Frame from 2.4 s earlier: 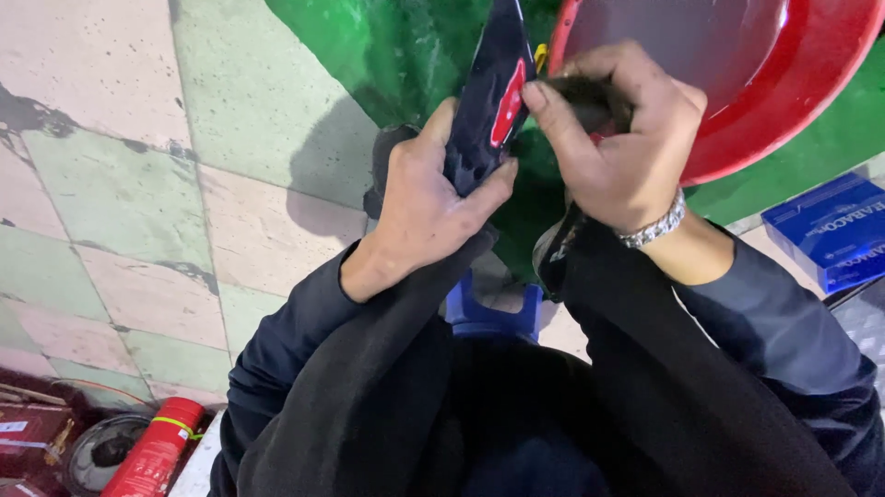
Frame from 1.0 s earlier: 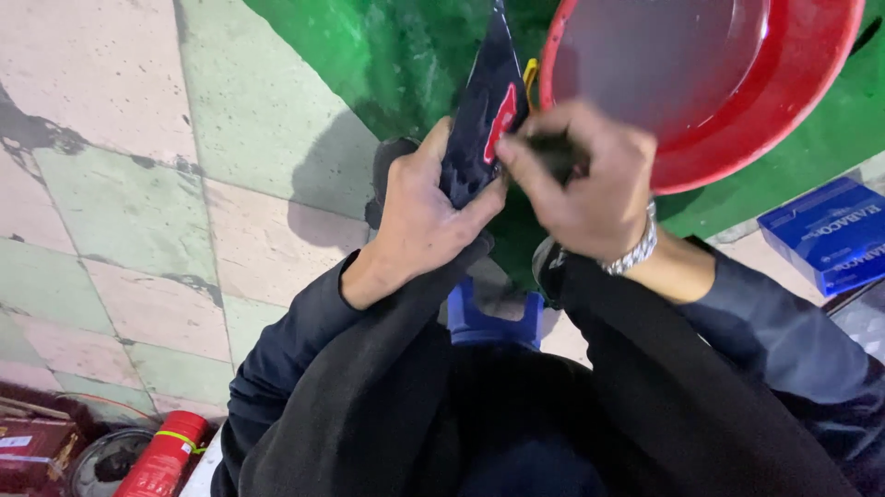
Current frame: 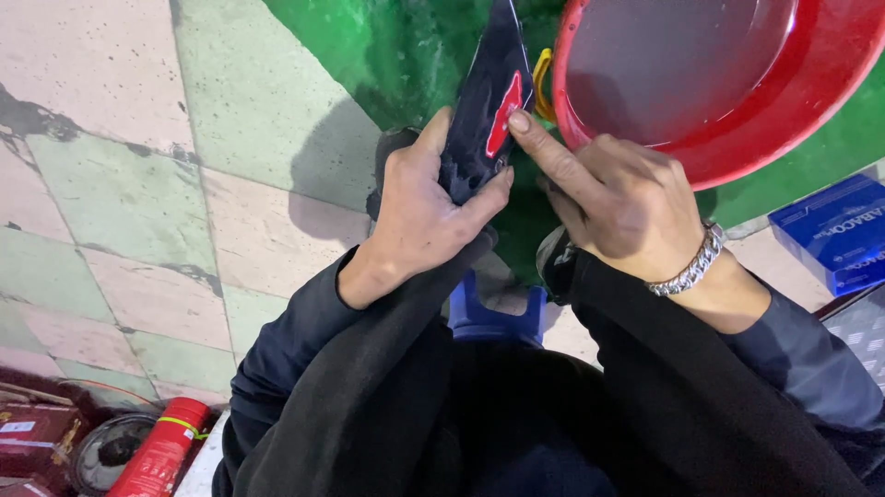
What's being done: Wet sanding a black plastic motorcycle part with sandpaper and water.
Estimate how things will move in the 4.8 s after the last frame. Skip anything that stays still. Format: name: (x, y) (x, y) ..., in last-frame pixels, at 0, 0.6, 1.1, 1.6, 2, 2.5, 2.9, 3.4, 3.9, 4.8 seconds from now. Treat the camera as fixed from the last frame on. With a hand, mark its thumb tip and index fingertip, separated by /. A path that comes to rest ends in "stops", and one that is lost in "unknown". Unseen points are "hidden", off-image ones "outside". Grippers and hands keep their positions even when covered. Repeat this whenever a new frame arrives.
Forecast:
black plastic motorcycle part with red patch: (488, 104) (488, 103) (492, 106) (491, 107) (495, 107) (495, 108) (506, 108) (509, 117) stops
dark piece of sandpaper: hidden hidden hidden hidden hidden hidden (665, 85) (625, 129) (576, 151) (592, 111)
left hand: (510, 173)/(489, 128) (503, 174)/(487, 139) (511, 175)/(491, 129) (508, 174)/(493, 132) (511, 175)/(493, 128) (513, 175)/(487, 148) (518, 182)/(478, 159) (494, 180)/(480, 102) (504, 174)/(474, 113) (500, 169)/(473, 98)
right hand: (554, 161)/(527, 125) (555, 165)/(506, 159) (573, 126)/(536, 89) (568, 157)/(516, 128) (591, 135)/(527, 111) (583, 115)/(547, 82) (666, 85)/(683, 77) (562, 133)/(587, 123) (521, 147)/(555, 138) (532, 103)/(576, 100)

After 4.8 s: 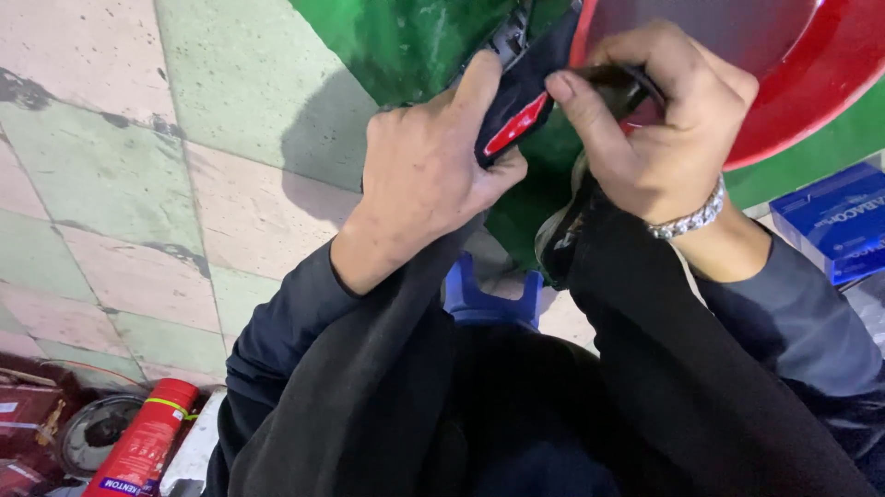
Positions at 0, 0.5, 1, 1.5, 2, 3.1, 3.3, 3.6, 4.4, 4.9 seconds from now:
dark piece of sandpaper: (615, 83) (601, 109) (595, 124) (590, 132) (600, 123) (608, 114) (616, 100) (604, 121) (604, 118) (610, 111)
right hand: (550, 73)/(599, 71) (544, 92)/(586, 90) (536, 113)/(577, 106) (526, 118)/(569, 113) (531, 110)/(572, 101) (543, 98)/(585, 94) (549, 81)/(595, 74) (542, 97)/(579, 91) (540, 99)/(579, 92) (542, 89)/(584, 87)

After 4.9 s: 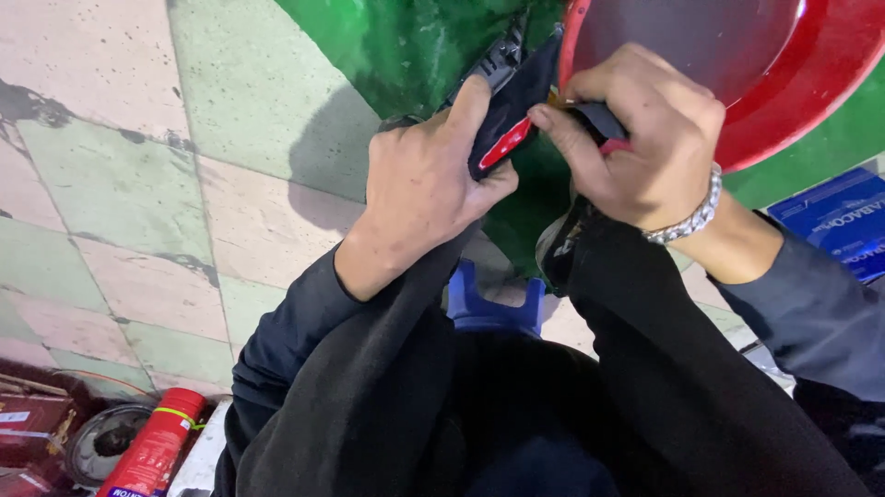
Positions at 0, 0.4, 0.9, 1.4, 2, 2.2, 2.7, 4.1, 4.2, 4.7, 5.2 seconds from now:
dark piece of sandpaper: (595, 121) (577, 140) (579, 133) (581, 124) (569, 145) (578, 132) (569, 144) (563, 142) (565, 137) (573, 126) (580, 117)
right hand: (530, 102)/(569, 100) (518, 123)/(552, 121) (523, 113)/(554, 112) (521, 109)/(561, 105) (517, 119)/(547, 124) (526, 105)/(555, 111) (516, 121)/(545, 123) (515, 112)/(540, 120) (511, 114)/(542, 114) (516, 105)/(552, 106) (524, 93)/(559, 96)

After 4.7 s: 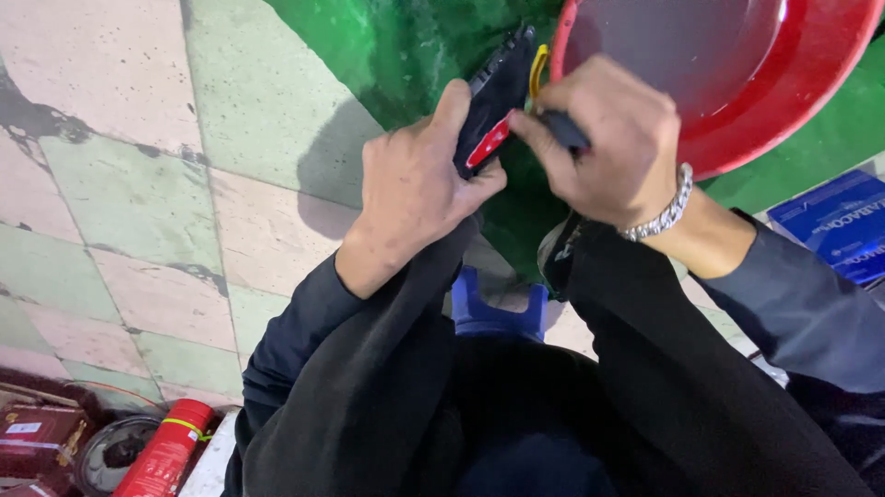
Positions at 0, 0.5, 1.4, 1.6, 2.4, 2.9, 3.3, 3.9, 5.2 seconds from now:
dark piece of sandpaper: (563, 130) (568, 121) (598, 135) (554, 181) hidden hidden (668, 84) (574, 79) (604, 68)
left hand: (487, 162)/(459, 99) (489, 162)/(461, 99) (484, 162)/(454, 100) (483, 159)/(454, 105) (489, 154)/(452, 105) (482, 163)/(451, 103) (479, 158)/(452, 105) (492, 170)/(465, 110) (496, 175)/(472, 126)
right hand: (508, 111)/(542, 111) (515, 99)/(548, 101) (542, 121)/(560, 75) (549, 156)/(530, 113) (581, 165)/(504, 145) (567, 167)/(539, 147) (655, 74)/(675, 69) (502, 76)/(560, 56) (529, 55)/(574, 53)

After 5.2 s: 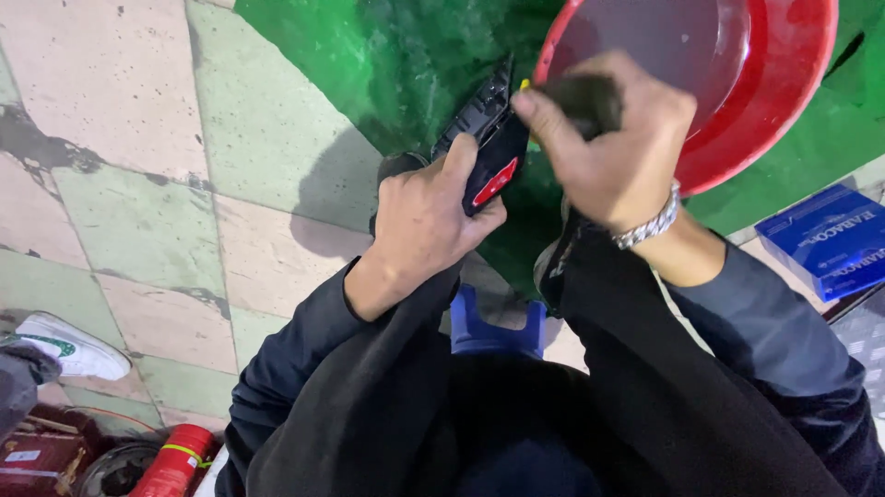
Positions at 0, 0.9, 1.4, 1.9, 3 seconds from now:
black plastic motorcycle part with red patch: (494, 145) (445, 161) (501, 131) (515, 110) (539, 89)
dark piece of sandpaper: (581, 102) (688, 54) (620, 128) (577, 124) (566, 129)
left hand: (488, 198)/(464, 155) (435, 222)/(414, 195) (476, 209)/(476, 133) (481, 185)/(468, 115) (511, 179)/(501, 121)
right hand: (513, 92)/(553, 89) (685, 66)/(711, 71) (625, 146)/(622, 143) (557, 132)/(549, 102) (571, 138)/(587, 147)

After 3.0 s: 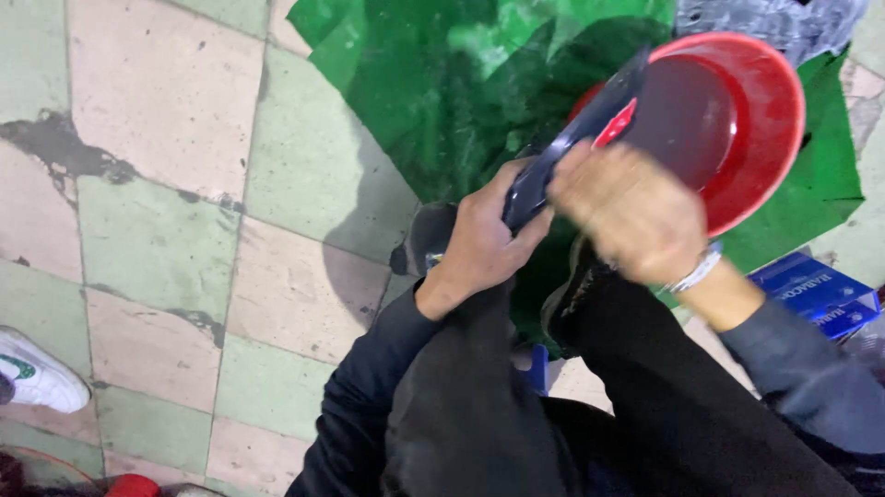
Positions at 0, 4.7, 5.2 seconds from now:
black plastic motorcycle part with red patch: (574, 138) (541, 154) (551, 156)
dark piece of sandpaper: (588, 173) (580, 160) (602, 114)
left hand: (545, 210)/(539, 162) (515, 215)/(498, 195) (523, 217)/(503, 199)
right hand: (593, 179)/(604, 188) (646, 132)/(593, 130) (601, 144)/(580, 130)

